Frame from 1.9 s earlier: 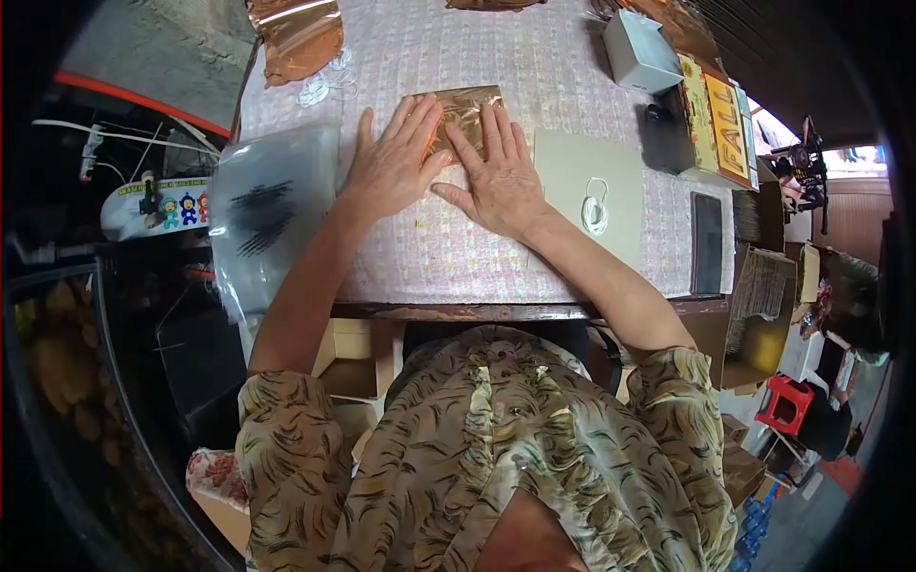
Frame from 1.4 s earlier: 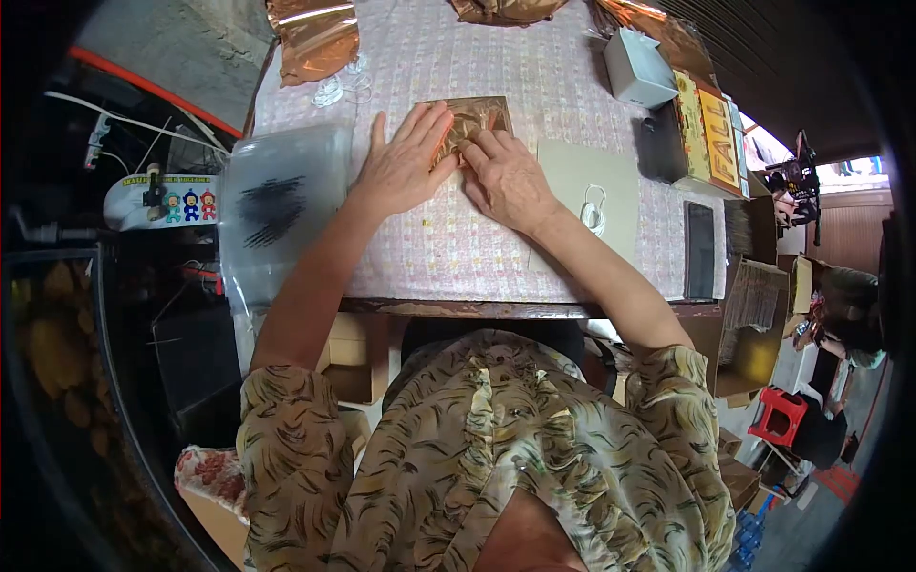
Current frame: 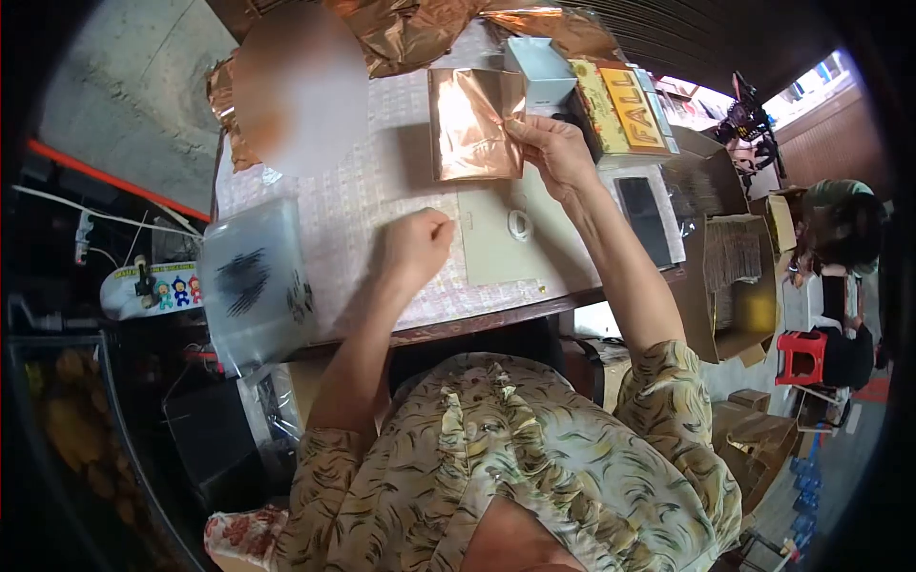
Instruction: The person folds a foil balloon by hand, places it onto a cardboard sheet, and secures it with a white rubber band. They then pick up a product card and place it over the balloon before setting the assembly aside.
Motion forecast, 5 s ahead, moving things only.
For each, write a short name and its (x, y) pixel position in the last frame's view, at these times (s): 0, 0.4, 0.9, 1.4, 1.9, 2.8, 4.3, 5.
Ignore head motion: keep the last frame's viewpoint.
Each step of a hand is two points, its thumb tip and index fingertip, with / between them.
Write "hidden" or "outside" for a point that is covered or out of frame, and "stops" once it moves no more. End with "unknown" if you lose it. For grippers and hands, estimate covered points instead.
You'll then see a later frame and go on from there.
folded copper foil balloon: (477, 124) (529, 130) (521, 139) (459, 154) (416, 199) (416, 210) (415, 205) (421, 201)
beige cardboard sheet: (518, 232) (521, 228) (444, 206) (421, 211) stops
white coiled band: (520, 225) (523, 221) (447, 212) (424, 213) hidden hidden hidden hidden
left hand: (449, 227)/(441, 226) (481, 232)/(455, 230) (397, 216)/(386, 224) (429, 229)/(389, 174) (329, 222)/(326, 198) (430, 224)/(418, 174) (380, 206)/(372, 193) (390, 185)/(393, 180)
right hand: (509, 123)/(504, 125) (560, 132)/(556, 140) (554, 139)/(545, 138) (488, 152)/(484, 156) (442, 185)/(441, 190) (429, 217)/(426, 169) unknown

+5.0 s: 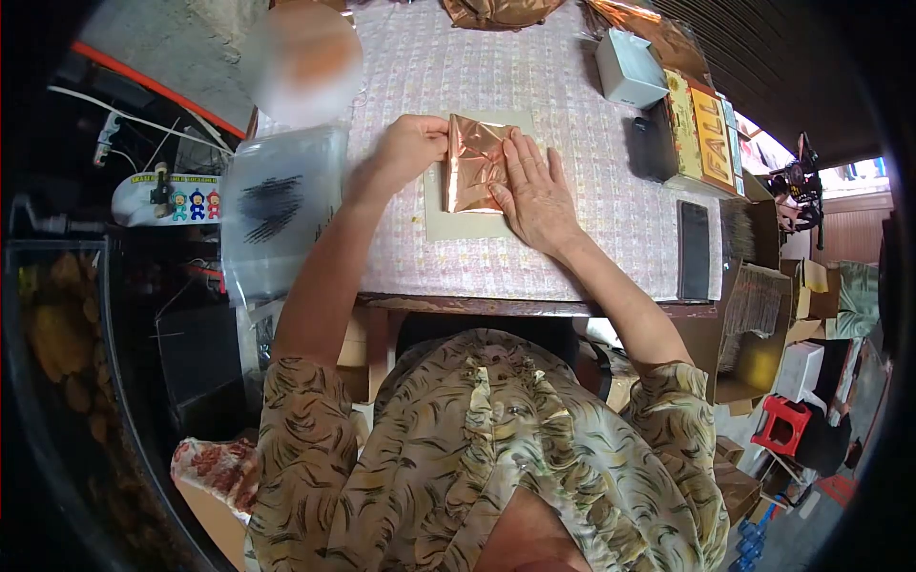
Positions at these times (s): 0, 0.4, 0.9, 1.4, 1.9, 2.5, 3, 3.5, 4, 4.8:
thin clear straw: hidden hidden hidden hidden hidden hidden hidden hidden (653, 24) (505, 105)
left hand: (457, 141)/(459, 135) (468, 139)/(459, 128) (483, 183)/(480, 128) (496, 214)/(481, 132) (488, 217)/(476, 130) (514, 196)/(522, 133) (511, 197)/(513, 131) (510, 201)/(522, 146) (512, 202)/(521, 146) unknown

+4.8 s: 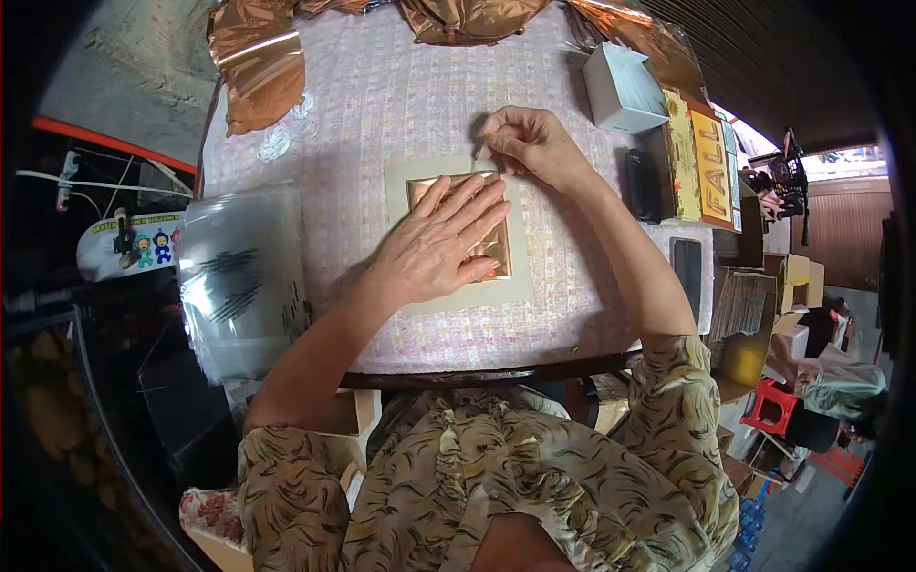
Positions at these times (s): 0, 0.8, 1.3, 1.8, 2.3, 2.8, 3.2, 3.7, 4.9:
thin clear straw: (482, 149) (479, 161) (514, 147) (485, 175) hidden hidden hidden hidden hidden
right hand: (486, 136)/(483, 139) (479, 144)/(484, 148) (510, 121)/(510, 131) (493, 176)/(513, 162) (546, 167)/(558, 154) (476, 235)/(496, 180) (483, 231)/(493, 180) (484, 229)/(491, 181) (542, 213)/(535, 198)

